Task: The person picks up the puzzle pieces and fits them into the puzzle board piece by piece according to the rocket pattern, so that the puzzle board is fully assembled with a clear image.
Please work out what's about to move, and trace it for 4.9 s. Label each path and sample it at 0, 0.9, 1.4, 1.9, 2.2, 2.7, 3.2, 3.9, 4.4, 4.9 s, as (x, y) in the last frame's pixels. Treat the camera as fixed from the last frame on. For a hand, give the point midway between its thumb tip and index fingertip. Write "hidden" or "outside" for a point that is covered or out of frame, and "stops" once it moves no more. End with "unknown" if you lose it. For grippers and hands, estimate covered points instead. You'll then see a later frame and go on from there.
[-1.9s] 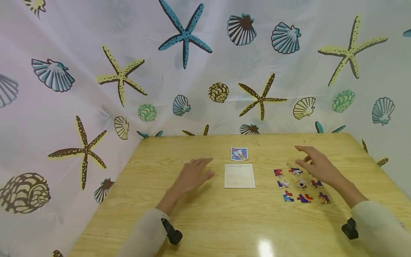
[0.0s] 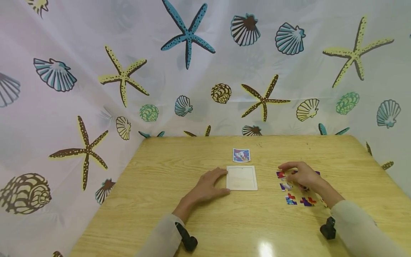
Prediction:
red and purple corner puzzle piece: (281, 174) (281, 175) (280, 175) (276, 174) (273, 170) (264, 166) (255, 167) (246, 169) (239, 169) (236, 171)
right hand: (264, 168) (263, 170) (263, 170) (259, 170) (255, 166) (248, 162) (241, 164) (233, 167) (227, 167) (223, 169)

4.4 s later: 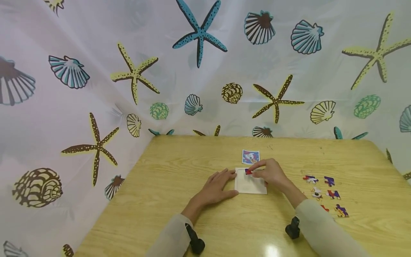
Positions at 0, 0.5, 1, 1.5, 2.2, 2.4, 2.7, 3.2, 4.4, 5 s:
right hand: (236, 168) (232, 170) (231, 170) (230, 170) (227, 169) (226, 169) (229, 164) (239, 163) (267, 162) (274, 163)

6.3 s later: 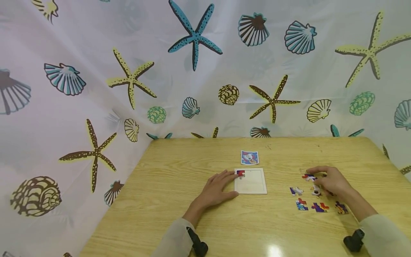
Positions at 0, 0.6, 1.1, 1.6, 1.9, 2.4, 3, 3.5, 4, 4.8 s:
red, white and purple edge puzzle piece: (310, 177) (309, 177) (307, 175) (299, 171) (295, 170) (285, 167) (275, 167) (267, 170) (259, 172) (250, 173)
right hand: (289, 172) (289, 173) (286, 171) (279, 166) (275, 166) (267, 164) (258, 164) (252, 166) (246, 167) (237, 168)

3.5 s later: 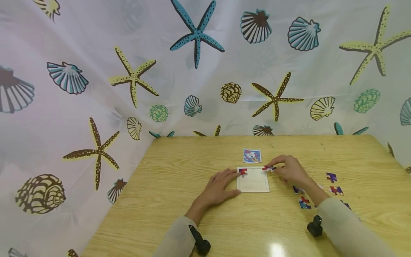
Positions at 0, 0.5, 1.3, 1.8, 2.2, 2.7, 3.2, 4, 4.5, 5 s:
red, white and purple edge puzzle piece: (269, 168) (262, 170) (252, 172) stops
right hand: (254, 165) (248, 165) (239, 166) (237, 168) (237, 168) (238, 168) (239, 168) (242, 165) (257, 163) (269, 163)

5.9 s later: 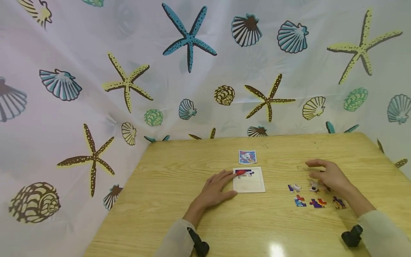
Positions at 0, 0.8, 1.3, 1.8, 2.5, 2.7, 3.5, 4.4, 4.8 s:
dark purple corner puzzle piece: (325, 174) (325, 174) (324, 174) (324, 173) (312, 168) (307, 166) (284, 167) (268, 170) (264, 170)
right hand: (286, 164) (301, 168) (302, 170) (301, 169) (290, 165) (286, 163) (266, 164) (252, 166) (248, 166)

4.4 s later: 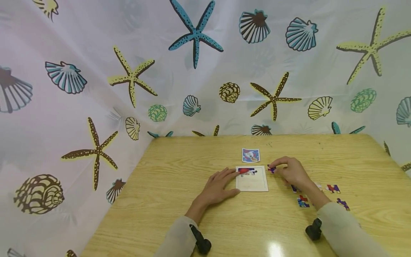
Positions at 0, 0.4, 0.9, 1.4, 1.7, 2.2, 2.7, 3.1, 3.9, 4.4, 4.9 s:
dark purple corner puzzle piece: (272, 169) (267, 170) (261, 171) stops
right hand: (256, 165) (251, 165) (246, 167) (244, 167) (243, 167) (243, 168) (243, 167) (244, 166) (257, 167) (264, 170) (274, 173)

